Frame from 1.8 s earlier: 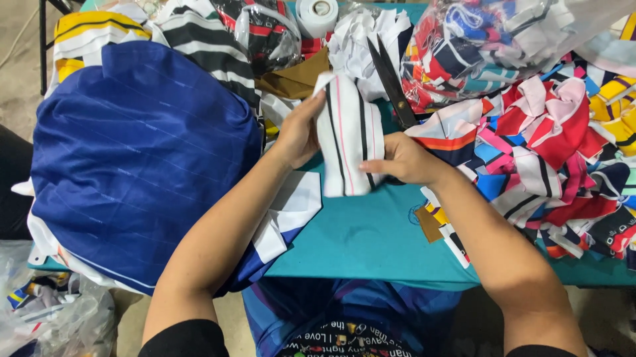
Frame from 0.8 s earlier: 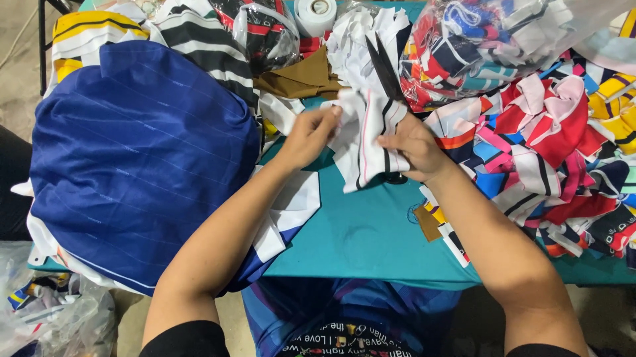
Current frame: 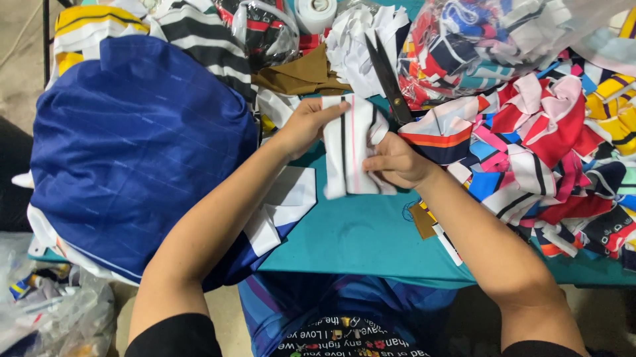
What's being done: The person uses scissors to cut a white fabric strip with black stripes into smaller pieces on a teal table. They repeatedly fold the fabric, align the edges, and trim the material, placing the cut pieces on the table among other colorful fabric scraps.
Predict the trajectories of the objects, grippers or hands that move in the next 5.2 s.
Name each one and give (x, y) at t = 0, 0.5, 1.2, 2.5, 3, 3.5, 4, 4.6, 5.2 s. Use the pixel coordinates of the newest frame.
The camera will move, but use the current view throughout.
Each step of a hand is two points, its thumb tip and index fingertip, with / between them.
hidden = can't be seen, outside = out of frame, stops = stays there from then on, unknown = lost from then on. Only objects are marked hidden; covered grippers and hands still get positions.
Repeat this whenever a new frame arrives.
white fabric strip with black stripes: (353, 145) (342, 114) (341, 116) (353, 146) (348, 141) (355, 148) (329, 91) (326, 84) (326, 84)
large black scissors: (396, 101) (396, 101) (396, 101) (396, 101) (396, 101) (396, 101) (393, 101) (343, 132) (329, 126)
pale blue scrap with orange and navy stripes: (440, 129) (440, 129) (440, 129) (440, 129) (440, 129) (440, 129) (440, 129) (442, 122) (462, 127)
left hand: (343, 103)/(345, 115) (306, 42)/(312, 40) (303, 76)/(292, 61) (331, 130)/(335, 108) (334, 129)/(333, 104) (320, 83)/(320, 80) (350, 142)/(349, 124) (354, 125)/(361, 124) (330, 110)/(339, 121)
right hand: (359, 166)/(342, 140) (361, 153)/(343, 140) (360, 147)/(345, 118) (407, 212)/(394, 188) (393, 138)/(393, 107) (391, 128)/(392, 104) (388, 130)/(407, 93) (366, 148)/(366, 127) (432, 176)/(417, 154)

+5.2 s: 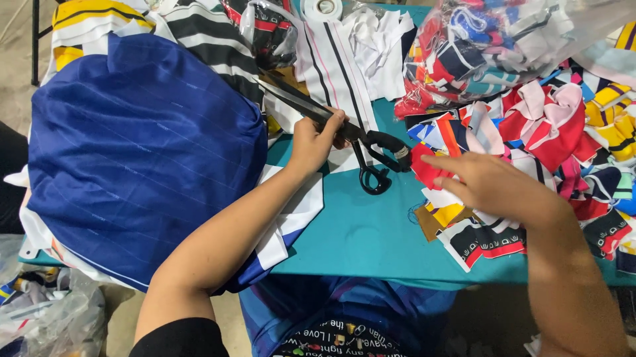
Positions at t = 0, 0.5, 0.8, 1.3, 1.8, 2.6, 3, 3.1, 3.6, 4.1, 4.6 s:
large black scissors: (343, 128) (341, 125) (344, 132) (406, 104) (412, 84) (377, 104) (403, 95) (399, 94) (390, 97) stops
pale blue scrap with orange and navy stripes: (472, 132) (476, 148) stops
left hand: (340, 111)/(347, 122) (340, 108)/(347, 117) (348, 111)/(355, 122) (330, 125)/(317, 126) (342, 125)/(337, 96) (334, 113)/(353, 105) (349, 119)/(365, 115) (337, 117)/(352, 112) (346, 128)/(344, 124) (319, 72)/(311, 61) (259, 139)/(260, 131)
right hand: (439, 179)/(423, 157) (375, 175)/(367, 130) (350, 191)/(356, 154) (395, 148)/(414, 131) (394, 144)/(411, 114) (357, 154)/(379, 122) (373, 142)/(402, 112) (372, 143)/(401, 112) (376, 141)/(399, 113) (379, 138)/(398, 112) (374, 142)/(393, 114)

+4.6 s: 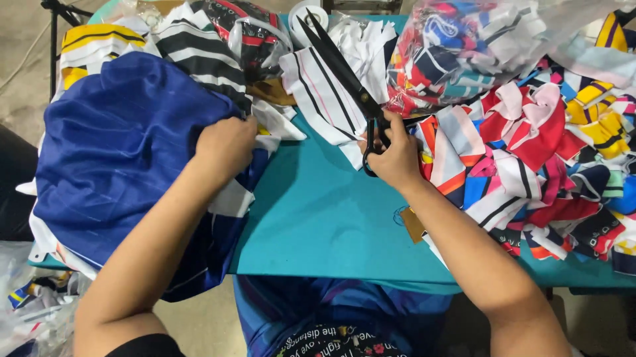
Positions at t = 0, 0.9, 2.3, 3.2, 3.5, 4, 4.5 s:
large black scissors: (365, 99) (396, 84) (372, 94) (364, 101) (373, 94) stops
left hand: (249, 146)/(249, 138) (342, 127)/(339, 137) (336, 122)/(316, 90) (350, 140)/(348, 123) (349, 144)/(343, 138) (345, 136)/(339, 131) (326, 133)/(318, 98)
right hand: (357, 145)/(373, 117) (366, 127)/(391, 106) (360, 137)/(378, 108) (353, 144)/(372, 114) (360, 138)/(378, 110) stops

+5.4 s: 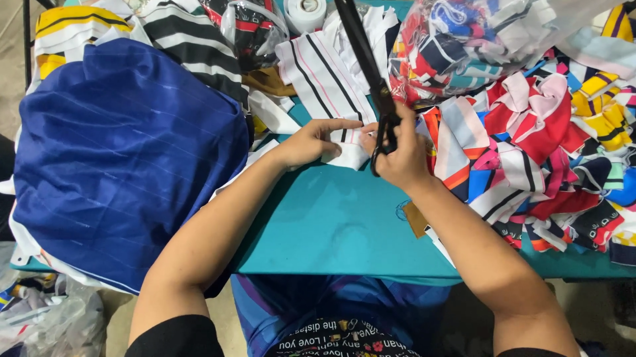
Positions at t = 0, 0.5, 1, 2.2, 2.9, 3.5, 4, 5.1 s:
white fabric strip with black stripes: (328, 99) (320, 92) (331, 97) (328, 102) (315, 81) (319, 83) (323, 85) (314, 74)
large black scissors: (382, 94) (362, 95) (374, 92) (369, 106) (361, 117) (397, 96) (394, 100) (366, 123)
left hand: (338, 148)/(360, 125) (334, 124)/(353, 114) (338, 142)/(356, 132) (338, 139)/(352, 134) (332, 112)/(341, 96) (334, 121)/(342, 106) (334, 125)/(343, 113) (320, 97)/(330, 86)
right hand: (362, 136)/(387, 104) (356, 141)/(372, 108) (368, 138)/(386, 106) (390, 150)/(401, 119) (360, 166)/(356, 140) (373, 140)/(397, 110) (384, 150)/(377, 119) (374, 169)/(365, 145)

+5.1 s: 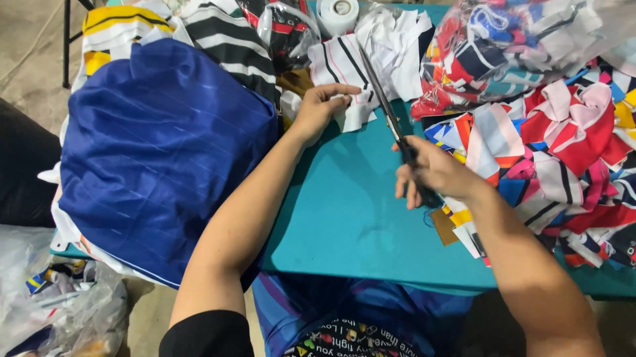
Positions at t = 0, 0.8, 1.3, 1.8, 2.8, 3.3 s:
large black scissors: (395, 129) (412, 131) (397, 170) (384, 165) (364, 161) (362, 159)
left hand: (348, 101)/(358, 91) (355, 106)/(359, 82) (349, 100)/(345, 70) (349, 105)/(346, 73) (349, 113)/(350, 73) (352, 109)/(356, 82)
right hand: (401, 175)/(392, 150) (424, 173)/(400, 151) (450, 177)/(385, 189) (432, 188)/(374, 189) (375, 193)/(355, 186) (380, 198)/(360, 190)

